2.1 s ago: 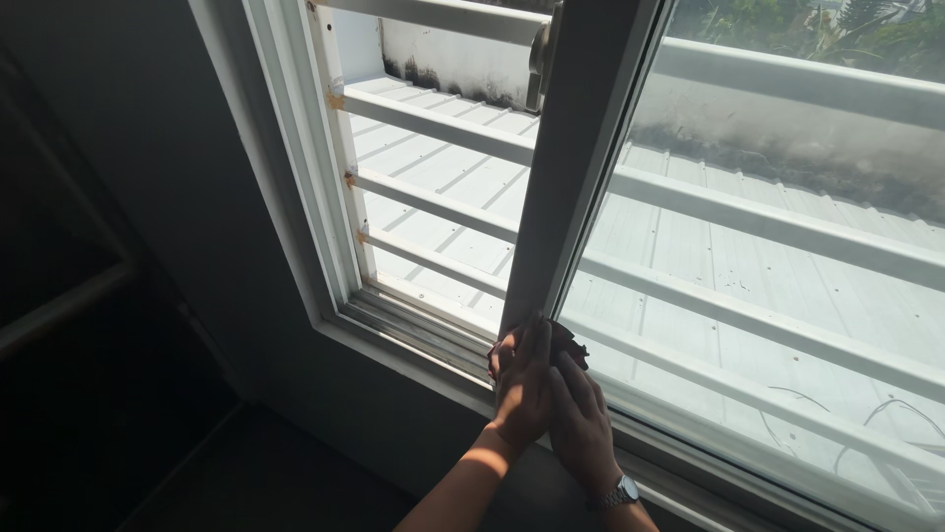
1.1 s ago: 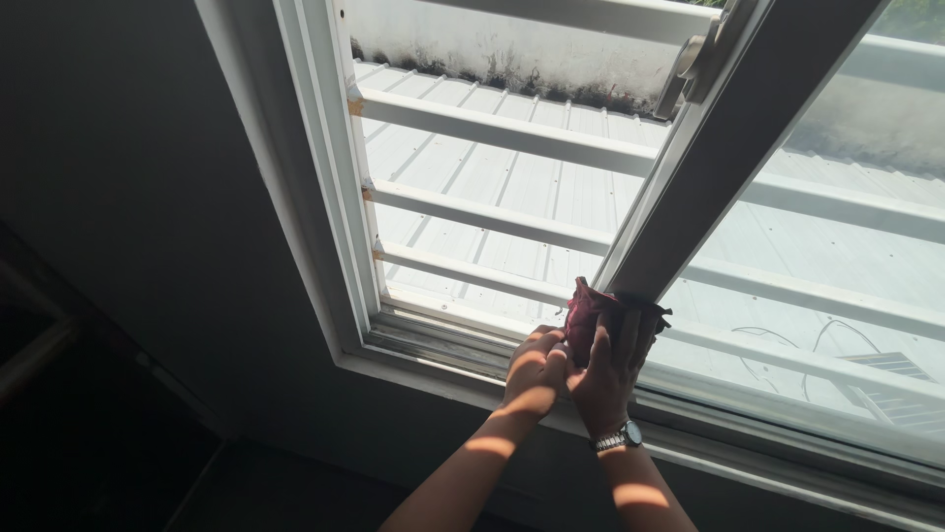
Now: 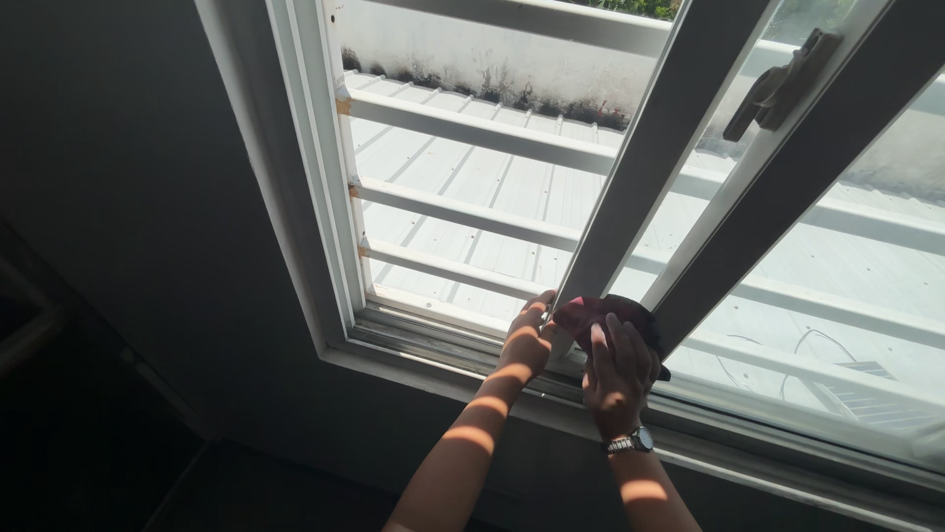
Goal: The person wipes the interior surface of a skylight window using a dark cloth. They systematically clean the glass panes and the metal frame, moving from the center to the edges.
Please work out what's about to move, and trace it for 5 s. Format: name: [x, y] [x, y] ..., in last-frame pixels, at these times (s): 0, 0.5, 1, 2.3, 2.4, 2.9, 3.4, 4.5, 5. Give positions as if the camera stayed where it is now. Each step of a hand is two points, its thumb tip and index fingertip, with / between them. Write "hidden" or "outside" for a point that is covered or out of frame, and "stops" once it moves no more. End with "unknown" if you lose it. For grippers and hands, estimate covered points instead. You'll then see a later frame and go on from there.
dark maroon cloth: [608, 325] [575, 309] [552, 306] [556, 307] [565, 321] [611, 303] [594, 276] [556, 214] [578, 192]
sliding window pane with plain metal frame: [768, 222] [678, 202] [615, 189] [531, 157] [543, 151] [403, 16] stops
sliding window pane with latch: [849, 281] [798, 322] stops
left hand: [551, 324]/[554, 292] [504, 309]/[509, 280] [475, 296]/[477, 266] [449, 282]/[438, 247] [450, 279]/[441, 246] [442, 280]/[445, 252] [457, 281]/[436, 251] [446, 247]/[455, 217] [441, 223]/[443, 189]
right hand: [592, 349]/[592, 326] [551, 325]/[562, 290] [537, 322]/[519, 290] [535, 320]/[548, 285] [546, 322]/[561, 288] [581, 310]/[619, 280] [567, 283]/[593, 249] [537, 230]/[560, 180] [546, 185]/[574, 166]

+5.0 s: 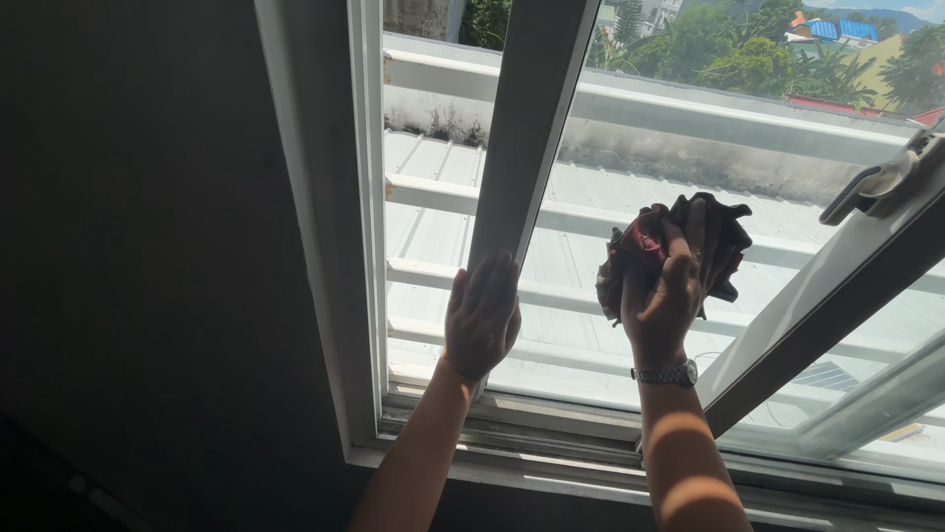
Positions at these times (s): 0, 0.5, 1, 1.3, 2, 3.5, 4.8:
dark maroon cloth: [673, 259] [712, 207] [656, 231] [681, 200] [657, 182] [634, 181] [630, 260]
right hand: [637, 254]/[659, 229] [670, 204]/[706, 170] [631, 234]/[630, 200] [643, 202]/[648, 181] [624, 186]/[624, 174] [602, 207]/[588, 188] [587, 275]/[585, 269]

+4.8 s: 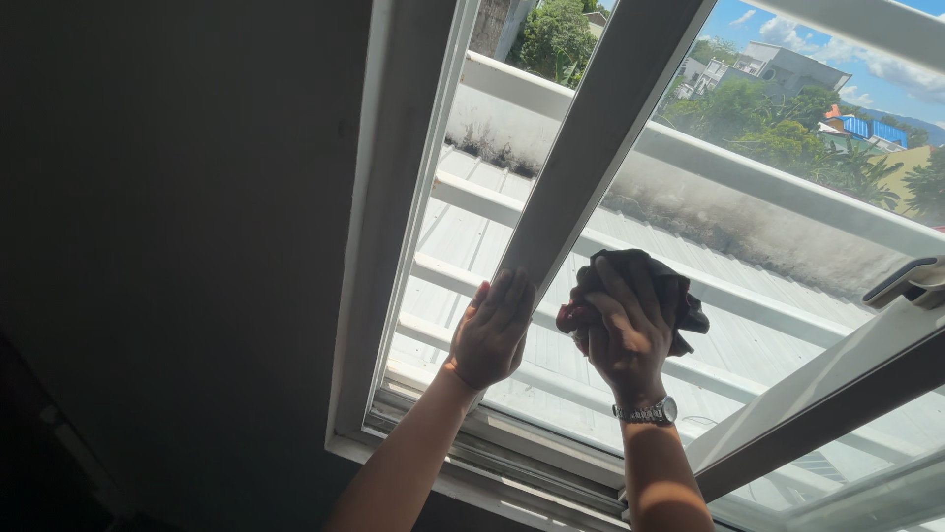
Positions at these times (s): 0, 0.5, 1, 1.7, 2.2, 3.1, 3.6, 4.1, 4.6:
dark maroon cloth: [632, 301] [600, 319] [590, 326] [690, 329] [699, 353] [711, 364] [661, 362] [643, 353] [635, 348]
right hand: [588, 307]/[587, 300] [560, 323]/[560, 319] [541, 333]/[543, 326] [667, 346]/[662, 319] [671, 367]/[682, 335] [681, 379]/[730, 338] [638, 377]/[672, 326] [614, 349]/[641, 331] [599, 341]/[612, 339]

